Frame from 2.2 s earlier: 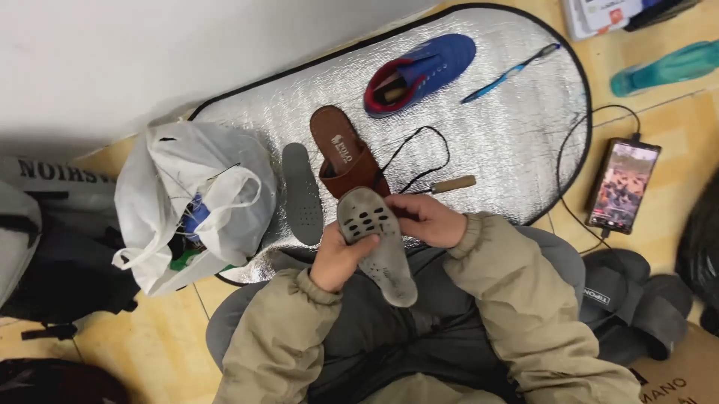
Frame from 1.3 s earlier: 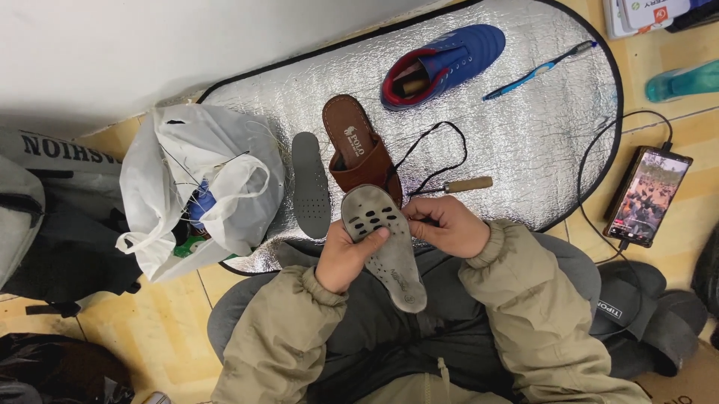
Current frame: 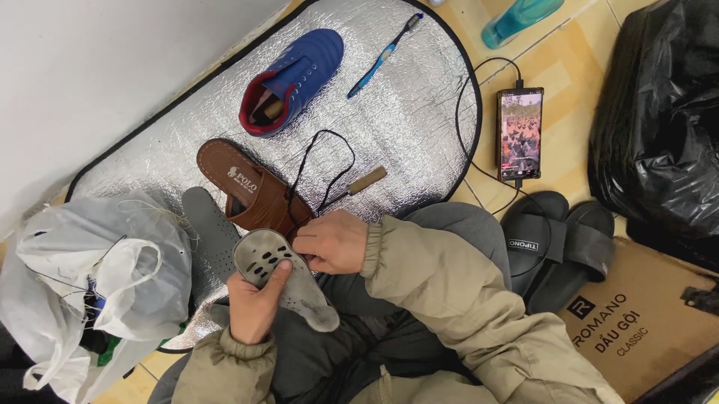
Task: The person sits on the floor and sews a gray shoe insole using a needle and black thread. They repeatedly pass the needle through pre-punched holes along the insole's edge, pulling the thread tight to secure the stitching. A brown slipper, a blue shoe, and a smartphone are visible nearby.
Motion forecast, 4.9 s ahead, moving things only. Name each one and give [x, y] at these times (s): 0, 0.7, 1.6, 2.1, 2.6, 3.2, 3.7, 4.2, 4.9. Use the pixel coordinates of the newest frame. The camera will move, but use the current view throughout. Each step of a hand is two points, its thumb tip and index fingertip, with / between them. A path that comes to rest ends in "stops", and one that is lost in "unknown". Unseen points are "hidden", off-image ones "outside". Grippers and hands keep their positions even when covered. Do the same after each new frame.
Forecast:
black shoelace: [325, 177] [327, 178] [322, 179] [321, 179] [303, 186] [287, 197] [279, 197] [271, 199] [273, 212]
left hand: [286, 266]/[284, 267] [286, 267]/[284, 265] [281, 266]/[278, 262] [266, 267]/[269, 254] [273, 264]/[280, 259] [273, 258]/[284, 259] [278, 259]/[290, 265] [280, 263]/[291, 271] [280, 263]/[292, 262]
right hand: [312, 258]/[303, 248] [313, 256]/[304, 248] [305, 259]/[295, 256] [304, 255]/[285, 238] [309, 255]/[278, 224] [284, 261]/[270, 264] [280, 267]/[266, 269] [287, 275]/[271, 280] [279, 265]/[267, 268]

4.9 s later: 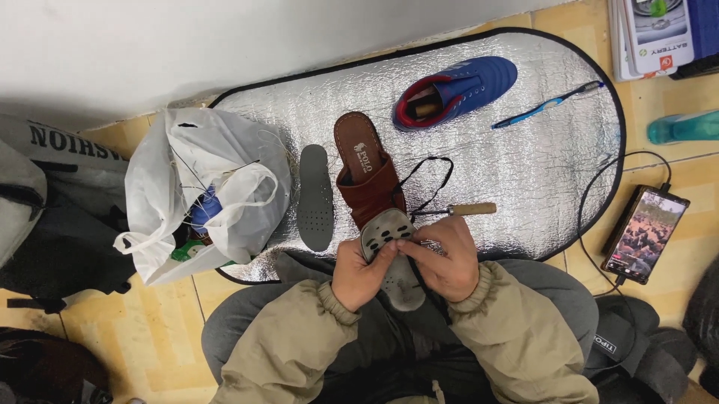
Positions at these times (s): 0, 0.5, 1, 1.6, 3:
black shoelace: [429, 198] [405, 257] [405, 273] [411, 300] [405, 296]
right hand: [413, 246]/[398, 244] [418, 278]/[399, 271] [413, 301]/[403, 295] [402, 263]/[402, 260] [428, 257]/[431, 254]

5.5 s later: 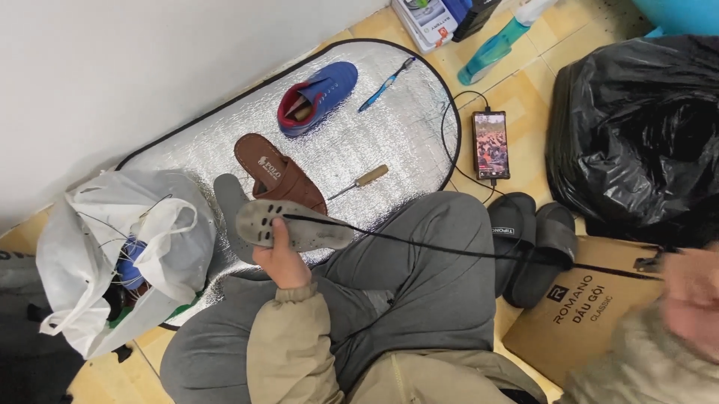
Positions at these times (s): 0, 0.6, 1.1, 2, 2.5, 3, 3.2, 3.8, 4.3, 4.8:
light gray insole with black stitching: [292, 226] [292, 232] [295, 229] [273, 230] [278, 232] [296, 238] [310, 245] [305, 247] [307, 251] [296, 240]
black shoelace: [461, 252] [421, 254] [418, 244] [401, 247] [387, 236] [327, 240] [326, 235] [322, 225] [330, 216] [311, 216]
left hand: [276, 224]/[270, 216] [275, 230]/[269, 222] [279, 228]/[273, 220] [260, 224]/[262, 225] [264, 228]/[262, 225] [284, 228]/[284, 216] [297, 231]/[301, 226] [292, 230]/[297, 223] [293, 235]/[298, 227] [294, 238]/[287, 231]
right hand: [714, 251]/[656, 256] [497, 141]/[499, 146] [486, 134]/[474, 130] [476, 126]/[460, 138] [398, 132]/[389, 140] [327, 207]/[319, 203] [328, 225]/[319, 221] [335, 208]/[327, 207] [333, 203]/[324, 196] [324, 210]/[308, 206]

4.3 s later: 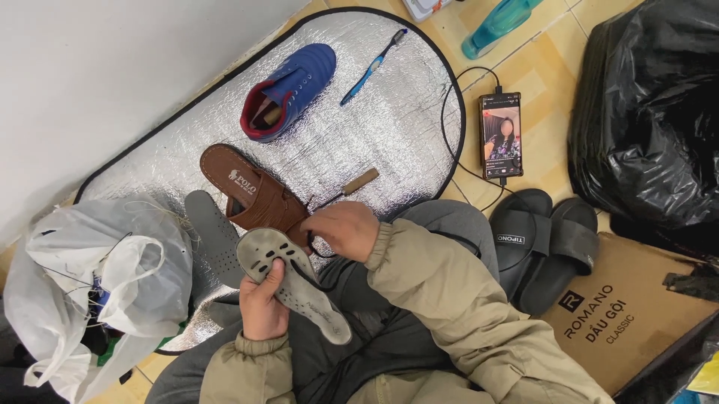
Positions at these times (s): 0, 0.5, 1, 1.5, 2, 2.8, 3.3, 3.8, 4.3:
light gray insole with black stitching: [292, 282] [281, 265] [280, 264] [281, 265] [283, 267] [275, 272] [286, 272] stops
black shoelace: [315, 249] [290, 258] [296, 277] [302, 281] [302, 272] [291, 268] [286, 281] [303, 282] [295, 284]
left hand: [276, 265]/[281, 253] [279, 264]/[270, 254] [283, 264]/[278, 254] [283, 265]/[278, 253] [285, 266]/[281, 256] [281, 268]/[281, 255] [288, 267]/[286, 255] stops
right hand: [318, 231]/[306, 228] [306, 248]/[286, 248] [288, 285]/[297, 284] [295, 274]/[287, 276] [292, 264]/[285, 263] [291, 271]/[271, 270] [290, 266]/[279, 262] [303, 264]/[299, 260] [296, 265]/[291, 260]

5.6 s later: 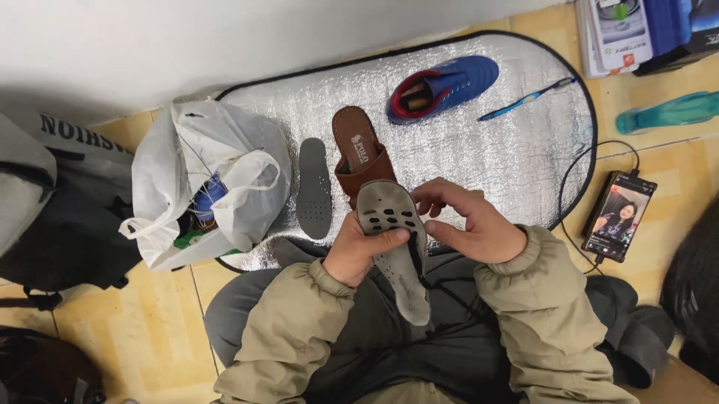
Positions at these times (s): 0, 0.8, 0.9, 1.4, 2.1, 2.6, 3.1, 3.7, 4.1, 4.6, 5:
light gray insole with black stitching: [397, 249] [397, 235] [401, 240] [399, 244] [402, 245] [409, 259] [415, 335] [403, 369] [401, 365] [401, 364] [411, 361]
black shoelace: [436, 294] [431, 251] [427, 249] [431, 254] [436, 252] [449, 257] [448, 330] [434, 371] [432, 369] [435, 364] [466, 342]
left hand: [405, 232]/[405, 216] [414, 224]/[415, 204] [412, 226]/[413, 209] [410, 227]/[410, 211] [415, 233]/[415, 217] [422, 248]/[422, 231] [440, 318]/[442, 296] [412, 363]/[420, 346] [408, 361]/[417, 348] [415, 359]/[426, 345] [422, 361]/[431, 340]
right hand: [428, 223]/[414, 211] [425, 188]/[417, 191] [425, 198]/[413, 189] [418, 201]/[420, 205] [421, 195]/[425, 202] [460, 198]/[461, 198] [451, 273]/[445, 268] [438, 320]/[425, 297] [432, 319]/[422, 307] [438, 314]/[429, 316] [448, 290]/[454, 289]

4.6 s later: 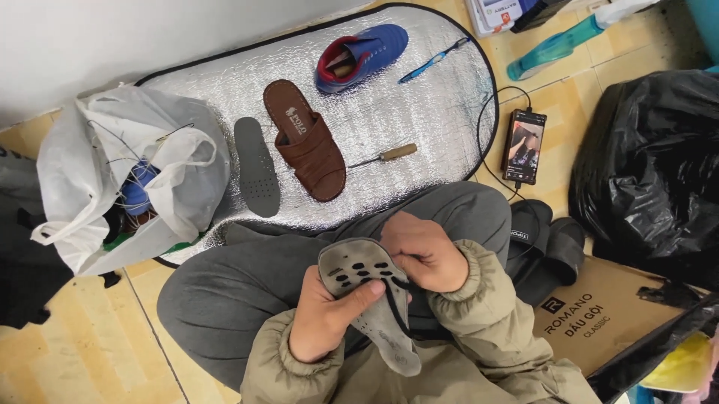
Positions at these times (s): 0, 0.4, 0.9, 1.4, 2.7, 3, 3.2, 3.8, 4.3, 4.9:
light gray insole with black stitching: [368, 301] [377, 293] [384, 300] [382, 290] [378, 290] [379, 288] [376, 286] [379, 297] [384, 307] [382, 307]
black shoelace: [400, 301] [423, 277] [419, 301] [418, 290] [414, 293] [416, 292] [413, 290] [419, 289] [413, 294] [399, 289]
left hand: [380, 291]/[387, 278] [387, 289]/[391, 269] [390, 290]/[392, 265] [387, 281]/[387, 260] [382, 282]/[383, 262] [384, 279]/[382, 258] [383, 277]/[385, 258] [385, 289]/[386, 270] [394, 297]/[396, 281] [389, 296]/[389, 276]
right hand: [392, 256]/[385, 258] [397, 235]/[402, 231] [496, 131]/[507, 132] [449, 136]/[445, 126] [495, 130]/[509, 139] [467, 120]/[464, 112] [412, 161]/[403, 149] [406, 250]/[405, 249] [406, 243]/[398, 239] [499, 127]/[514, 139]

